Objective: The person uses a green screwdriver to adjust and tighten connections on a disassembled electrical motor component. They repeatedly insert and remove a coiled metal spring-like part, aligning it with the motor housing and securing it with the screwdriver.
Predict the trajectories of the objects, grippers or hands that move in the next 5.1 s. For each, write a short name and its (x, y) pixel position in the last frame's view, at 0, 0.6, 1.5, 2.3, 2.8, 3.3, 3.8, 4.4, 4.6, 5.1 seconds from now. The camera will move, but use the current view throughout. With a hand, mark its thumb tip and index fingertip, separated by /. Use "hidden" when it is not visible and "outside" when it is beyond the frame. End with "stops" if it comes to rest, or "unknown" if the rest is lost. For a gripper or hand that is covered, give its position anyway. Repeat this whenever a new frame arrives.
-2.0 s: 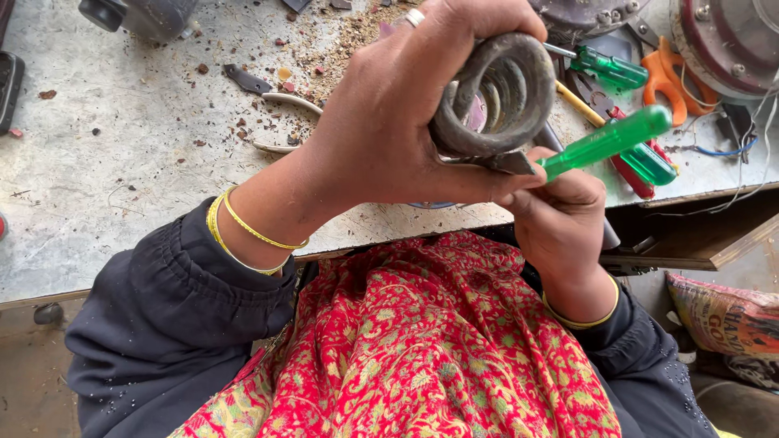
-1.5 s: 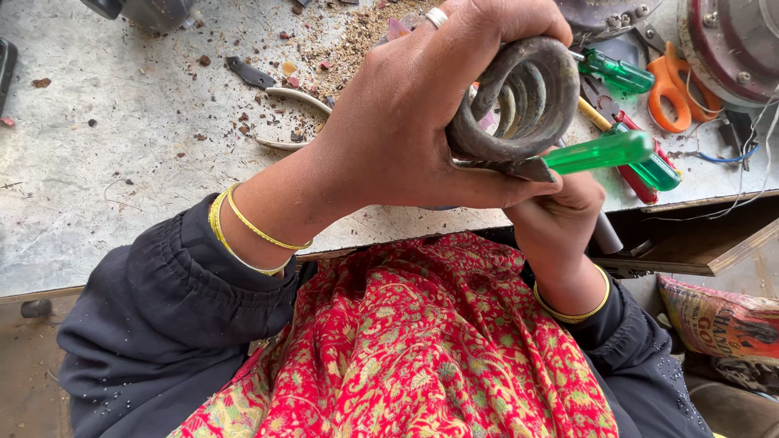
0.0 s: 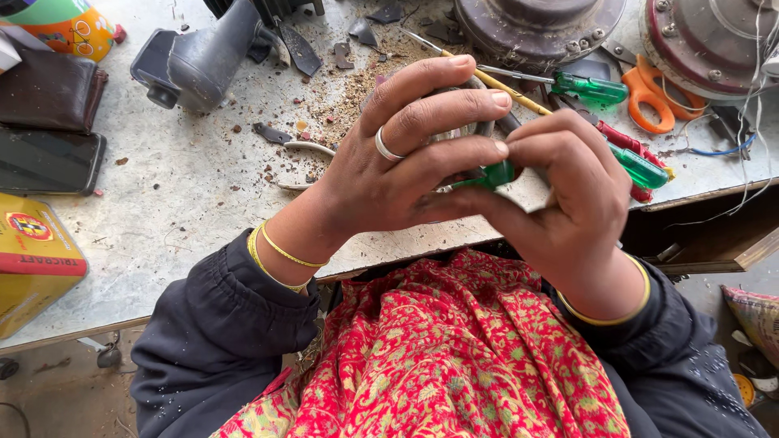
coiled metal element with maroon flange assembly: (463, 128) (446, 145) (449, 144) (454, 143) (438, 136) (434, 138) (440, 142) (458, 134) (462, 133) (454, 130)
small green-handled screwdriver: (487, 178) (472, 192) (491, 186) (484, 186) (486, 201) (505, 193) (494, 195) (477, 198) (493, 189) (479, 202)
left hand: (492, 204)/(497, 145) (485, 204)/(491, 137) (474, 191)/(483, 137) (476, 182)/(489, 138) (471, 181)/(492, 128) (472, 181)/(493, 134) (469, 185)/(493, 136) (472, 188)/(489, 143) (469, 186)/(492, 145) (475, 184)/(490, 139)
right hand: (450, 196)/(502, 150) (499, 192)/(540, 165) (547, 186)/(564, 156) (529, 193)/(556, 157) (543, 185)/(557, 166) (550, 172)/(562, 154) (529, 189)/(569, 170) (518, 200)/(564, 176) (537, 188)/(566, 167) (537, 206)/(560, 165)

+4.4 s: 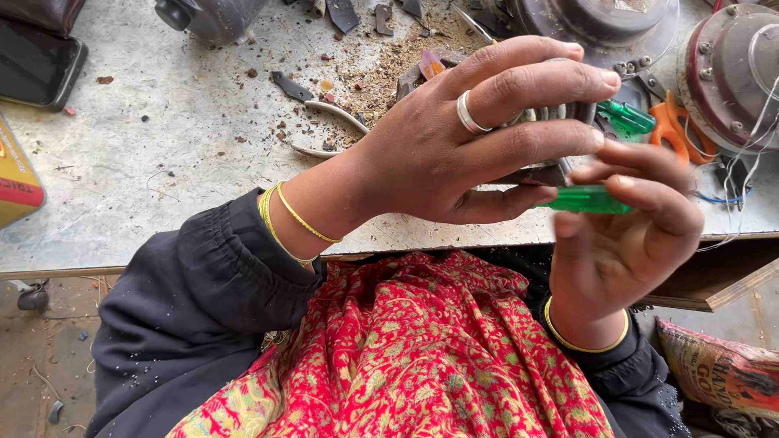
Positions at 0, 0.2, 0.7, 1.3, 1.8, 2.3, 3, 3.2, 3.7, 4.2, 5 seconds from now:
coiled metal element with maroon flange assembly: (536, 128) (538, 128) (532, 122) (532, 121) (534, 119) (534, 121) (537, 116) (544, 138) (552, 190) (554, 87) (476, 67)
small green-handled screwdriver: (577, 200) (580, 193) (577, 204) (574, 195) (518, 165) (538, 166) (569, 169) (578, 169) stops
left hand: (528, 187)/(580, 143) (523, 185)/(582, 146) (530, 184)/(582, 139) (536, 184)/(580, 138) (530, 180)/(577, 133) (523, 183)/(577, 139) (547, 193)/(574, 56) (544, 237)/(588, 225) (510, 293)/(533, 312) (532, 181)/(534, 131) (478, 99)/outside
right hand: (574, 209)/(628, 192) (586, 199)/(621, 183) (596, 217)/(623, 180) (572, 212)/(615, 188) (514, 182)/(514, 162) (498, 200)/(484, 184) (508, 217)/(504, 197) (512, 203)/(480, 183) (536, 152)/(515, 137) (550, 148)/(504, 115) (512, 167)/(509, 129)

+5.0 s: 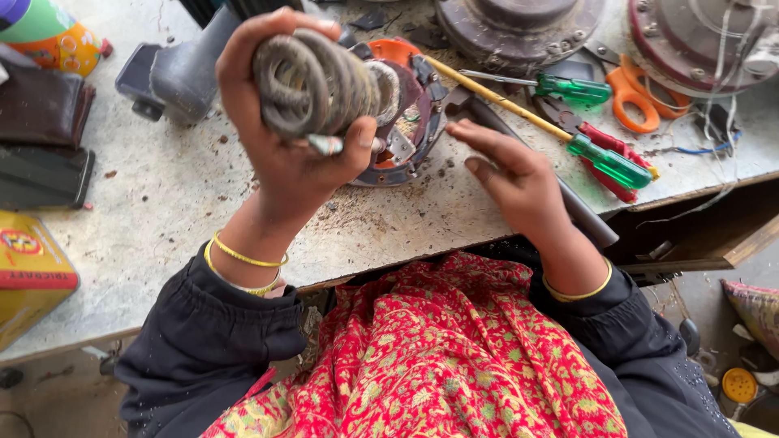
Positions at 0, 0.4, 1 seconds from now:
coiled metal element with maroon flange assembly: (353, 97) (337, 101) (314, 82)
small metal screw: (449, 163) (436, 170) (473, 152)
left hand: (375, 120)/(274, 23) (373, 127)/(269, 35) (280, 78)/(182, 14)
right hand: (471, 162)/(458, 128) (442, 174)/(433, 157) (473, 157)/(482, 135)

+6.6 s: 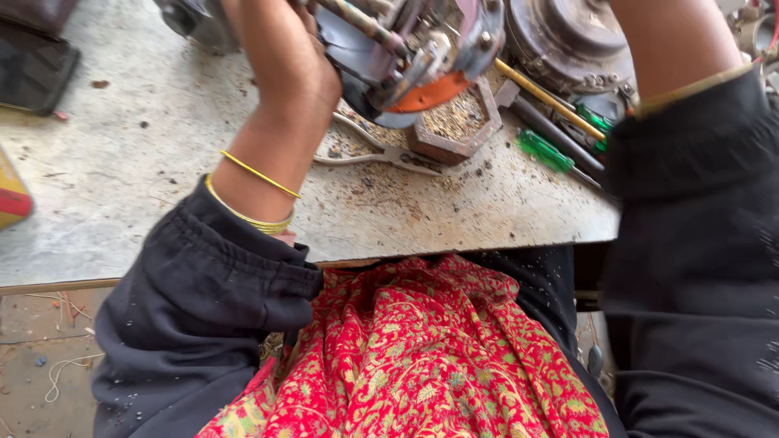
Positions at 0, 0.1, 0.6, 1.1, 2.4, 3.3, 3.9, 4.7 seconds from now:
coiled metal element with maroon flange assembly: hidden (397, 49) (427, 66) (436, 56) (495, 42) (497, 80) (551, 44) hidden
right hand: (556, 65)/(558, 61) (550, 52)/(552, 45) (500, 137)/(501, 122) (513, 166)/(509, 162) (530, 150)/(487, 127) (511, 154)/(599, 69) (628, 95)/outside (618, 105)/(617, 102)

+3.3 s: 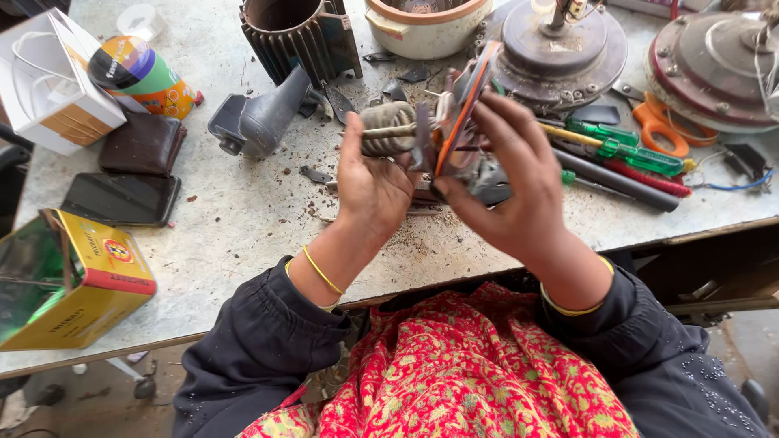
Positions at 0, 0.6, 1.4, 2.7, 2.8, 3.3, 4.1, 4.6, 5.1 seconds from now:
coiled metal element with maroon flange assembly: (426, 124) (457, 87) hidden (388, 113) (386, 121) (369, 115) (370, 112) stops
left hand: (348, 112)/(393, 112) (395, 119)/(399, 127) unknown
right hand: (442, 178)/(472, 100) (525, 107)/(507, 33) (597, 103)/(591, 101) (474, 277)/(464, 266) (479, 272)/(474, 263) (574, 278)/(567, 272) (625, 218)/(627, 216) (619, 219)/(622, 218) (617, 317)/(610, 306)

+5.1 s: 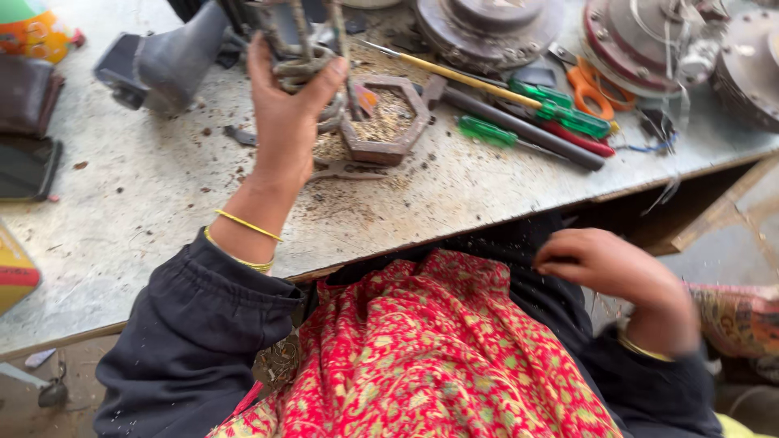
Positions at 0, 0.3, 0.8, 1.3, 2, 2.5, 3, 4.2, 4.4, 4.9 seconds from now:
coiled metal element with maroon flange assembly: (304, 51) (308, 27) (328, 19) (315, 20) (329, 20) (328, 18) (339, 8) (345, 17) (347, 12) (370, 42)
left hand: (342, 69)/(288, 21) (350, 73)/(285, 10) (355, 89)/(286, 15) (351, 82)/(295, 9) (359, 81)/(303, 16) (359, 82)/(309, 17) (370, 84)/(309, 9) (374, 86)/(334, 36) (374, 89)/(308, 13) (344, 76)/outside
right hand: (550, 267)/(543, 258) (495, 83)/(498, 75) (418, 47)/(414, 36) (480, 72)/(476, 28) (478, 56)/(475, 38) (420, 41)/(393, 10) outside (411, 20)/outside (399, 45)/outside (430, 107)/(472, 3)

